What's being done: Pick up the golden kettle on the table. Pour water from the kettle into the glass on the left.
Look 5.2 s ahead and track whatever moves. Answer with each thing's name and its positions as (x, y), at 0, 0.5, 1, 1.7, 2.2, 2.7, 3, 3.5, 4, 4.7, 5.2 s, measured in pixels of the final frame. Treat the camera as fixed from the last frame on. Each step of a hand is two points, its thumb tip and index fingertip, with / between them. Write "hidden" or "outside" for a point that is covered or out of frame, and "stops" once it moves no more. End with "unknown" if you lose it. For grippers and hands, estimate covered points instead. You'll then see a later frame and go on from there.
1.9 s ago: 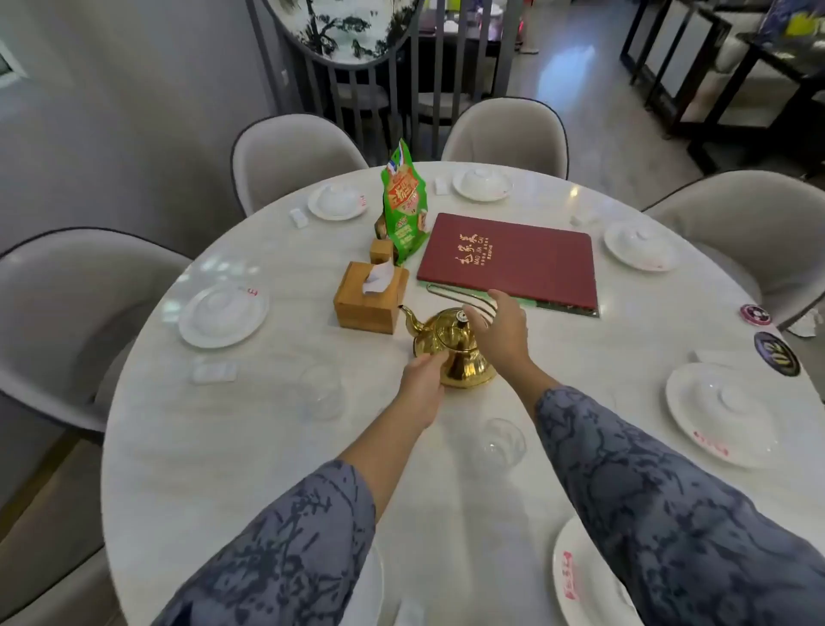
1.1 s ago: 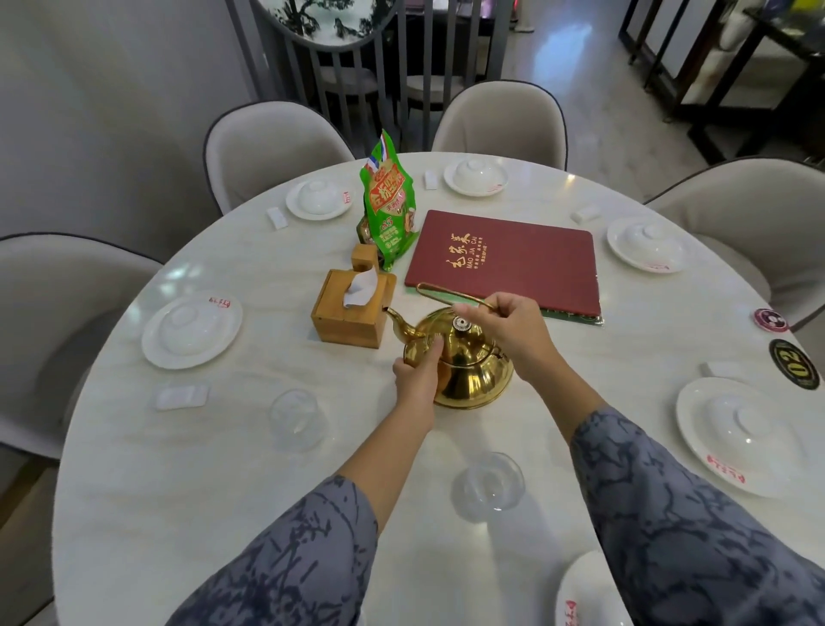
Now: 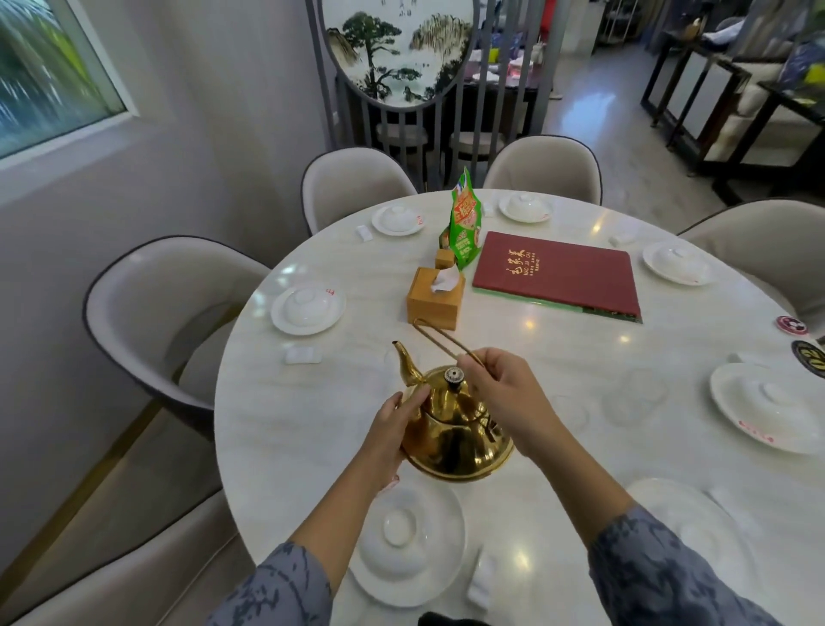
golden kettle: (455, 426) (428, 440) (419, 440) (424, 429) (427, 423) (428, 419) (430, 414) (440, 414) (447, 408) (454, 407) (454, 413)
left hand: (433, 385)/(420, 394) (415, 400)/(426, 412) (405, 392)/(420, 409) (402, 381)/(418, 409) (403, 377)/(418, 409) (403, 374)/(420, 409) (402, 371)/(421, 408) (407, 370)/(428, 409) (414, 366)/(437, 404) (421, 365)/(443, 401) (422, 373)/(438, 395)
right hand: (458, 353)/(453, 371) (426, 368)/(420, 392) (415, 355)/(406, 380) (412, 338)/(406, 361) (416, 332)/(406, 345) (411, 325)/(410, 324) (408, 320)/(405, 317) (416, 321)/(414, 316) (423, 315)/(416, 312) (429, 314)/(424, 310) (444, 327)/(439, 314)

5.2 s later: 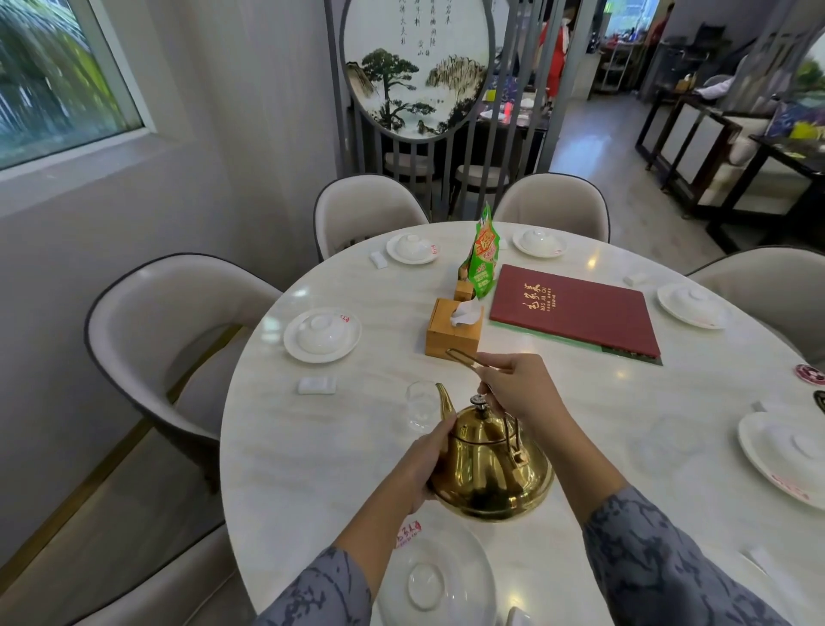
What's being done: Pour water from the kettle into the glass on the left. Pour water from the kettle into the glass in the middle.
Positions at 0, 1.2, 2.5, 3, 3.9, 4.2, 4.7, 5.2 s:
golden kettle: (490, 461) (605, 535) (597, 510) (598, 506) (604, 507) (606, 506) stops
left hand: (455, 415)/(467, 438) (567, 469)/(539, 482) (548, 460)/(560, 485) (549, 457)/(561, 486) (555, 454)/(567, 488) (558, 455)/(569, 490) stops
right hand: (485, 368)/(478, 354) (594, 417)/(583, 402) (564, 393)/(571, 420) (557, 389)/(570, 413) (562, 387)/(575, 412) (563, 387)/(577, 411) stops

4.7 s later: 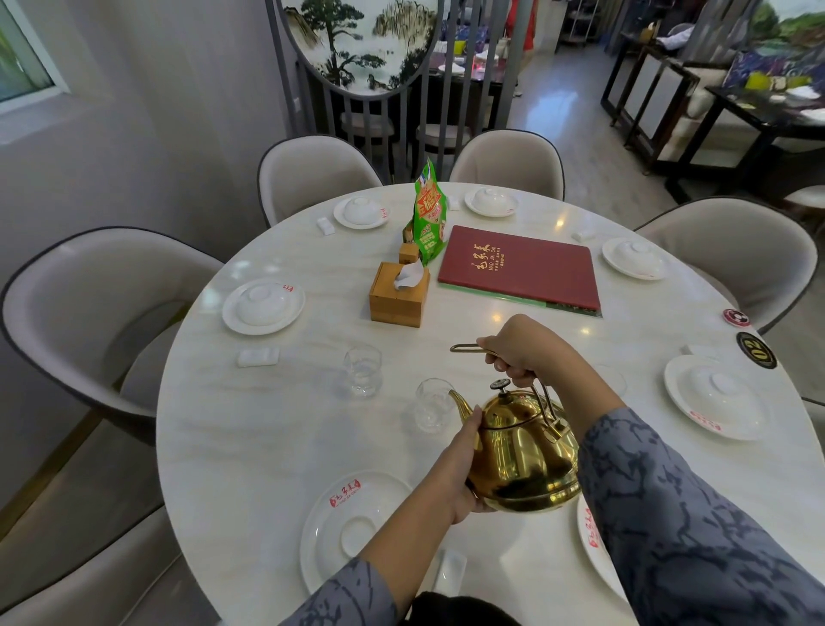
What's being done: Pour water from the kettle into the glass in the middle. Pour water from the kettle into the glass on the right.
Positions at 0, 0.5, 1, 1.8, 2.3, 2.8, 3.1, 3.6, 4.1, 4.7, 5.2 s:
golden kettle: (521, 452) (524, 452) (520, 465) (586, 489) (640, 497) (636, 485) (640, 482) (644, 481) (646, 482) (643, 488) (641, 495)
left hand: (480, 407)/(496, 440) (482, 408)/(497, 442) (480, 418)/(494, 444) (546, 429)/(522, 444) (594, 439)/(596, 466) (593, 430)/(597, 466) (597, 429)/(605, 467) (603, 428)/(606, 466) (601, 429)/(608, 467) (599, 433)/(604, 471) (599, 439)/(597, 464)
right hand: (482, 341)/(493, 364) (485, 342)/(495, 363) (489, 357)/(497, 380) (582, 370)/(578, 407) (625, 380)/(612, 399) (615, 372)/(604, 390) (615, 366)/(606, 385) (619, 363)/(609, 380) (620, 364)/(612, 382) (623, 371)/(611, 386) (637, 385)/(620, 399)

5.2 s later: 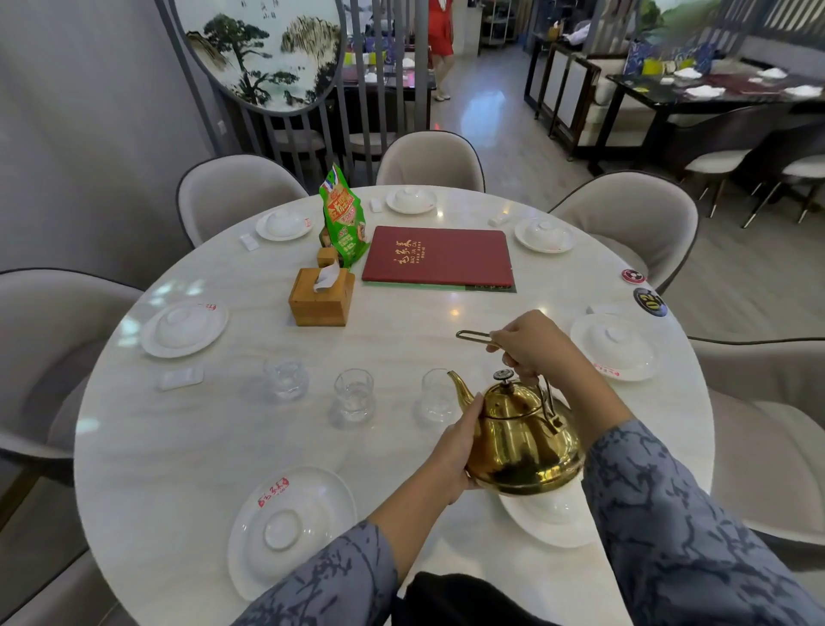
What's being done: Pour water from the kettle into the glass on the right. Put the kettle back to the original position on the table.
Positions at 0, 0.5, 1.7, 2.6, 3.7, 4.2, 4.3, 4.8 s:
golden kettle: (521, 436) (534, 431) (566, 383) (576, 376) (584, 371) (580, 376) (579, 379) (573, 385)
left hand: (485, 394)/(493, 419) (504, 379)/(493, 403) (539, 347)/(552, 383) (545, 343)/(561, 381) (551, 340)/(569, 375) (549, 346)/(566, 382) (547, 346)/(564, 382) (549, 350)/(557, 383)
right hand: (503, 339)/(493, 354) (535, 327)/(516, 332) (551, 293)/(542, 303) (555, 287)/(553, 290) (557, 280)/(558, 281) (556, 287)/(554, 292) (556, 291)/(553, 298) (569, 295)/(551, 299)

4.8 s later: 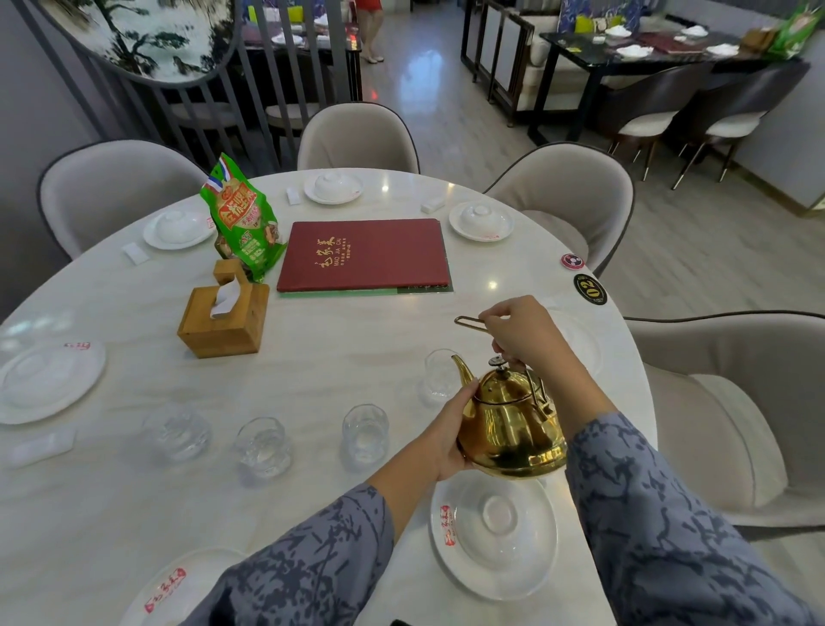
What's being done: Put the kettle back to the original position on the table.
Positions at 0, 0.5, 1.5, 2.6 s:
golden kettle: (508, 421) (514, 424) (338, 343) (313, 350)
left hand: (481, 380)/(494, 409) (494, 374)/(487, 389) (307, 308)/(305, 337) (304, 337)/(298, 355)
right hand: (496, 319)/(478, 323) (510, 325)/(500, 347) (311, 238)/(325, 275) (298, 293)/(317, 316)

